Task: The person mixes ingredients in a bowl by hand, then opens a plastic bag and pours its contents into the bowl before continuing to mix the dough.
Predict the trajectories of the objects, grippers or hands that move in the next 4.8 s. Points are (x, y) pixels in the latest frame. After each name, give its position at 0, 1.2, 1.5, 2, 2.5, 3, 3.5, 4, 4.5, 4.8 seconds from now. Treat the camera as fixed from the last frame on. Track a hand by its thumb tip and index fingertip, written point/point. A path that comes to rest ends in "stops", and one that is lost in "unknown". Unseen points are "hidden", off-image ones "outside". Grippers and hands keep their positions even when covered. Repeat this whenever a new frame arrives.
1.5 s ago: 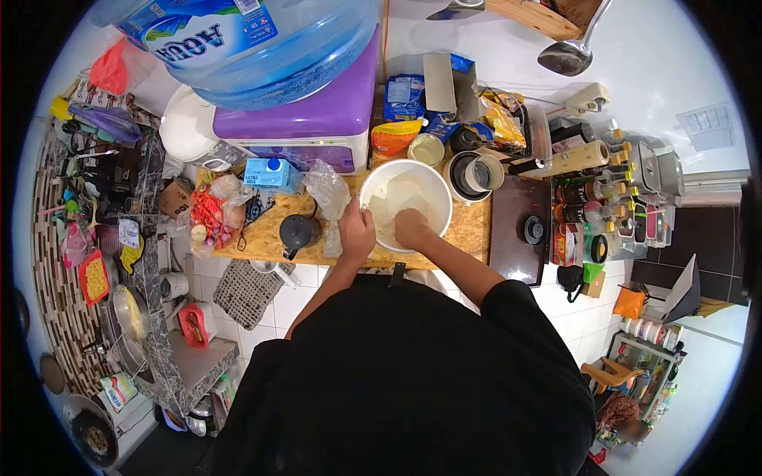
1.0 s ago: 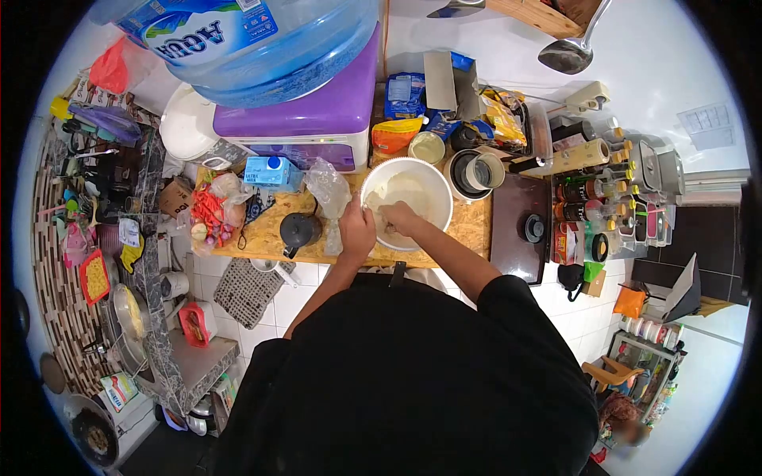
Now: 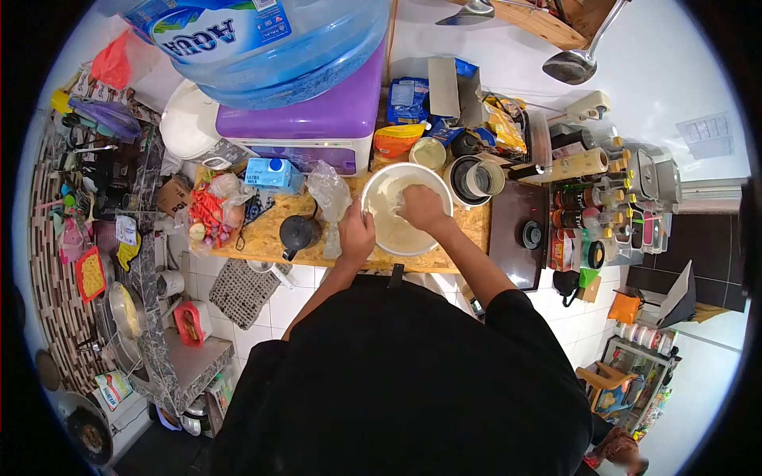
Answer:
pale dough: (394, 200) (390, 201) (391, 204) (382, 209) (398, 197) (395, 219) (383, 215) (391, 200) (403, 205) (413, 201)
right hand: (400, 206)/(407, 200) (388, 219)/(390, 204) (396, 222)/(401, 205) (389, 230)/(389, 225) (395, 206)/(402, 197) (398, 228)/(405, 229) (383, 197)/(373, 204) (395, 223)/(395, 218) (419, 207)/(420, 202) (429, 205)/(430, 195)

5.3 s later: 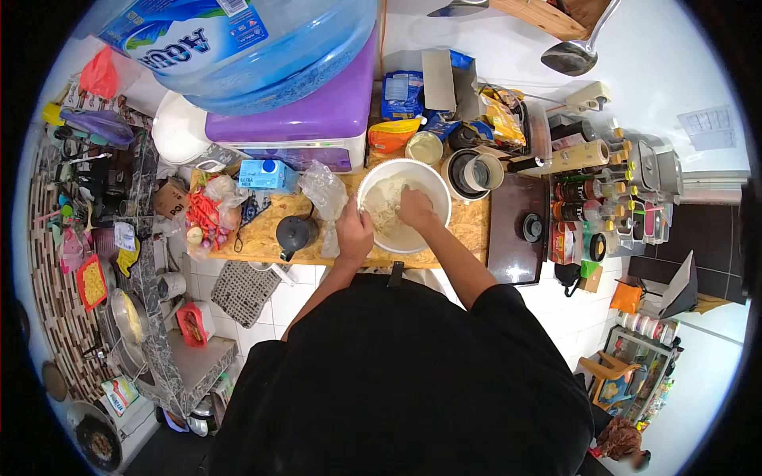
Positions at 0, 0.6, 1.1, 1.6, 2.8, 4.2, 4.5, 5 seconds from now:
pale dough: (389, 203) (380, 207) (390, 210) (389, 200) (386, 195) (389, 200) (400, 191) (399, 197)
right hand: (402, 204)/(406, 195) (382, 220)/(385, 210) (393, 215)/(400, 205) (394, 205)/(395, 200) (382, 216)/(394, 187) (396, 215)/(397, 196) (409, 198)/(415, 189) (400, 203)/(413, 189)

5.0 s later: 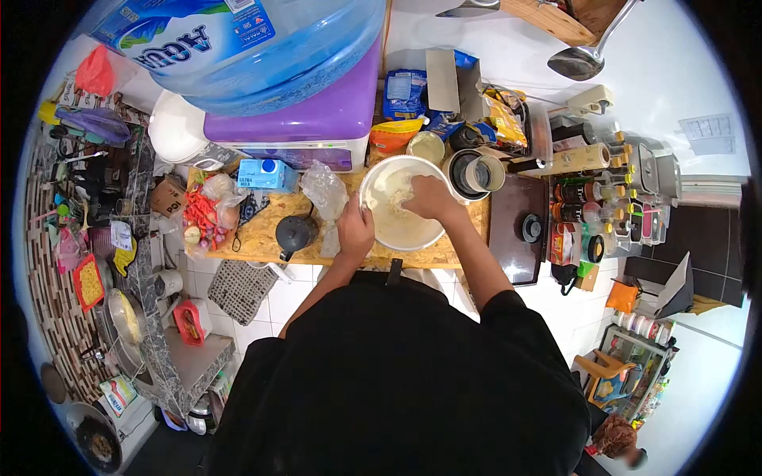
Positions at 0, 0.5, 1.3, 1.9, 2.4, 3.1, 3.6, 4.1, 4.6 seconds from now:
pale dough: (400, 198) (392, 200) (383, 198) (390, 200) (383, 200) (387, 216) (397, 191) (398, 215) (379, 200)
right hand: (401, 204)/(415, 190) (395, 214)/(400, 194) (386, 217)/(397, 193) (399, 200)/(410, 192) (382, 213)/(383, 197) (390, 230)/(392, 221) (401, 191)/(401, 189) (398, 223)/(408, 221) (374, 196)/(367, 195)

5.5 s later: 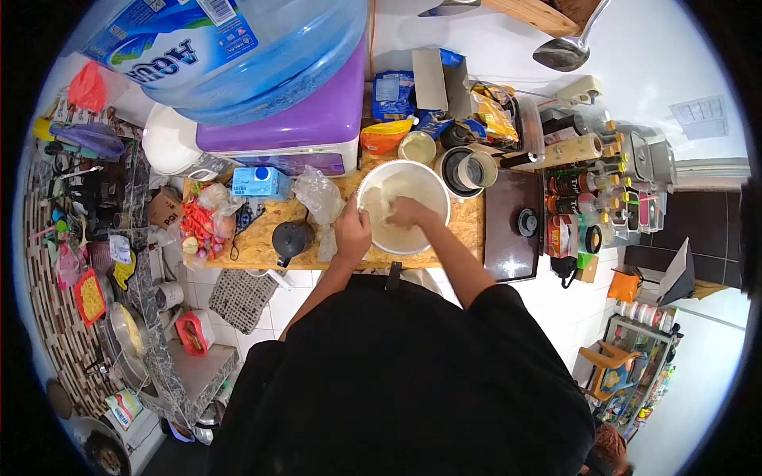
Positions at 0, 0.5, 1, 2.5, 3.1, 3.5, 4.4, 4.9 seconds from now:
right hand: (385, 214)/(385, 210) (394, 214)/(391, 209) (400, 206)/(405, 190) (388, 204)/(395, 194) (379, 204)/(395, 192) (377, 212)/(376, 202) (391, 210)/(393, 197) (402, 206)/(402, 200)

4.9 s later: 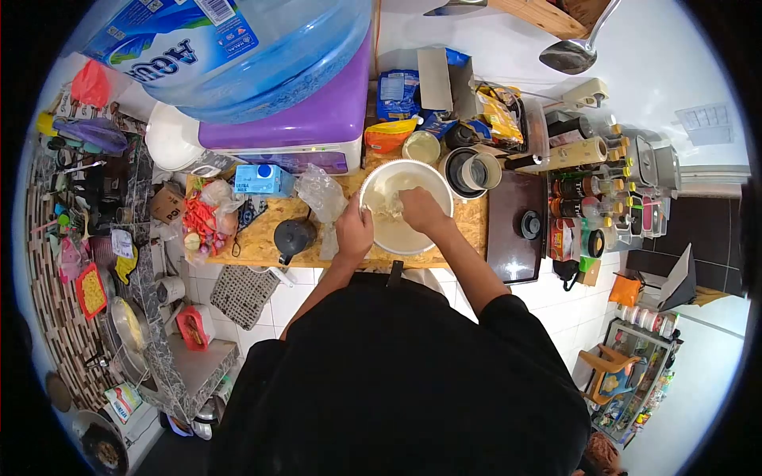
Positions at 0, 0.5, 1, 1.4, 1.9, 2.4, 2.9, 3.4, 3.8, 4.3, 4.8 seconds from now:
right hand: (405, 206)/(405, 199) (401, 206)/(415, 194) (387, 217)/(384, 204) (395, 224)/(395, 212) (391, 216)/(395, 192) (401, 221)/(403, 207) (393, 207)/(396, 196) (385, 214)/(386, 197) (409, 229)/(406, 216) (409, 202)/(412, 190) (390, 216)/(398, 198)

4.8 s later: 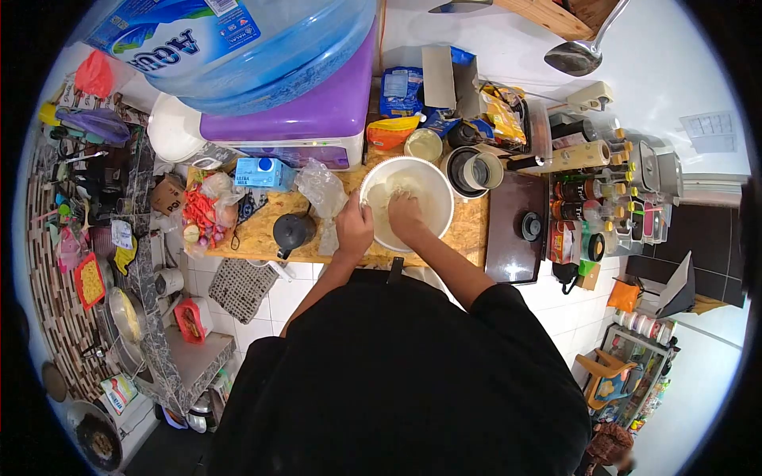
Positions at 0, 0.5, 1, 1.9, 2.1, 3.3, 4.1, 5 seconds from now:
right hand: (390, 213)/(399, 195) (394, 214)/(400, 207) (395, 210)/(397, 200) (397, 196)/(407, 183) (382, 204)/(392, 185) (393, 210)/(400, 182) (416, 191)/(418, 188) (398, 219)/(398, 208)

